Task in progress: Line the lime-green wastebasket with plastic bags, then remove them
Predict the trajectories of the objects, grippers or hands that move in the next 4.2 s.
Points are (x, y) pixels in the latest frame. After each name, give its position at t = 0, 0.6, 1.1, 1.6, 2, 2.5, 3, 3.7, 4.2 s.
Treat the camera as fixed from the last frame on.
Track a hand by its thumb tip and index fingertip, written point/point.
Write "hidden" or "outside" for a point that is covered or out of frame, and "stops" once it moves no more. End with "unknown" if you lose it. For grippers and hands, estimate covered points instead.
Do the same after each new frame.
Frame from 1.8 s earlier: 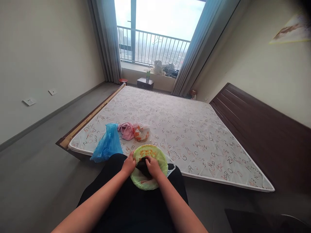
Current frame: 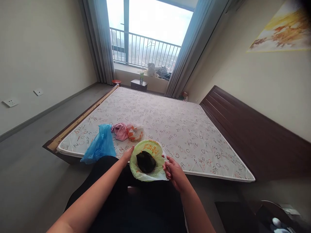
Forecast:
white plastic bag with orange print: (148, 161) (145, 163) (147, 163) (142, 148) (141, 151) (141, 156) (142, 161) (139, 169) (135, 170)
dark crumpled lump: (146, 162) (143, 165) (141, 166) (140, 159) (139, 154) hidden hidden hidden hidden
right hand: (164, 161)/(162, 156) (172, 163)/(170, 158) (163, 154)/(162, 150) (177, 139)/(175, 138) (153, 149)/(153, 134) (146, 148)/(143, 150) (155, 140)/(155, 143) (154, 140)/(155, 142) (155, 146)/(157, 135)

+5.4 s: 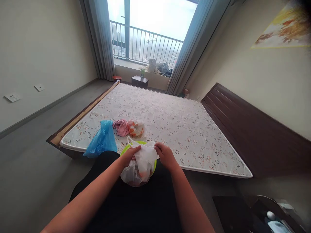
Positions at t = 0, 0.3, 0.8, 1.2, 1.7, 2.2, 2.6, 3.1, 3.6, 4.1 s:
lime-green wastebasket: (138, 161) (138, 161) (138, 161) (138, 161) (138, 161) (138, 161) (138, 161) (138, 161) (138, 161) (148, 150)
white plastic bag with orange print: (139, 166) (139, 165) (138, 165) (134, 169) (133, 170) (135, 168) (135, 167) (137, 167) (141, 155) (124, 133)
left hand: (142, 145)/(138, 153) (140, 144)/(135, 154) (145, 143)/(146, 147) (145, 147)/(148, 147) (143, 159)/(146, 153) (140, 159)/(147, 156) (142, 153)/(144, 153) (142, 155)/(147, 153) (129, 147)/(132, 149) (96, 123)/(103, 121)
right hand: (155, 147)/(154, 150) (158, 143)/(158, 145) (151, 147)/(150, 150) (142, 158)/(140, 159) (145, 158)/(143, 158) (147, 152)/(143, 152) (143, 151)/(140, 152) (153, 144)/(154, 148) (169, 143)/(168, 146) (152, 158)/(159, 150)

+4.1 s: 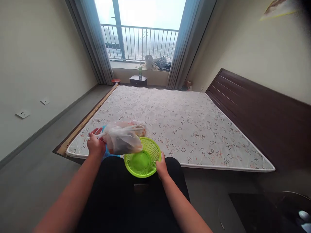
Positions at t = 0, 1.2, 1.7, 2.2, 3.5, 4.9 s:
lime-green wastebasket: (143, 157) (161, 135) (163, 137) (164, 143) (155, 153) (148, 154)
white plastic bag with orange print: (122, 138) (130, 144) stops
pink cloth: hidden (127, 126) (126, 107) (159, 136) (152, 153) (154, 150)
left hand: (90, 131)/(99, 128) (130, 131)/(127, 132) (116, 96)/(118, 95) (154, 136)/(154, 133) (140, 160)/(138, 148) (144, 155)/(141, 149)
right hand: (155, 160)/(162, 151) (167, 151)/(173, 146) (167, 149)/(170, 145) (167, 150)/(169, 146) (148, 152)/(149, 148) (152, 139)/(150, 139)

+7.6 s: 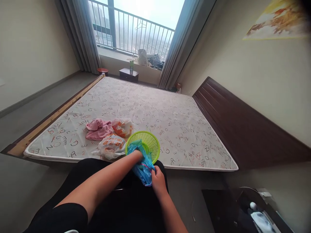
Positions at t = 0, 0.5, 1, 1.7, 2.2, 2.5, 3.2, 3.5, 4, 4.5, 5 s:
lime-green wastebasket: (144, 147) (144, 147) (144, 147) (144, 147) (144, 147) (144, 147) (144, 147) (139, 151) (127, 163) (128, 164) (128, 160)
blue plastic bag: (142, 164) (148, 145) (146, 141) (149, 144) (148, 146) (143, 149) (144, 146) (142, 151) (133, 161) (132, 161) (129, 158)
right hand: (153, 168)/(151, 170) (166, 149)/(168, 146) (152, 143)/(153, 146) unknown

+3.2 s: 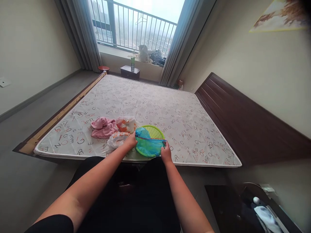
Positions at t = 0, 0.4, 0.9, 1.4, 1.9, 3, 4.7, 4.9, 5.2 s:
lime-green wastebasket: (150, 141) (146, 149) (136, 160) (137, 161) (136, 157) (128, 166) (131, 163) (133, 163) (131, 171)
blue plastic bag: (149, 144) (147, 148) (138, 158) (136, 159) (134, 155) (124, 166) (133, 159) (135, 159) (134, 164)
left hand: (136, 141)/(137, 132) (132, 151)/(133, 136) (128, 145)/(129, 144) (123, 142)/(123, 145) (138, 157)/(142, 154) (136, 172)/(133, 167) (117, 139)/(117, 133) (105, 150)/(104, 146) (98, 157)/(99, 159)
right hand: (163, 147)/(163, 140) (156, 141)/(158, 134) (145, 144)/(144, 137) (149, 144)/(148, 140) (149, 148)/(147, 146) (142, 158)/(141, 155) (150, 157)/(151, 152) stops

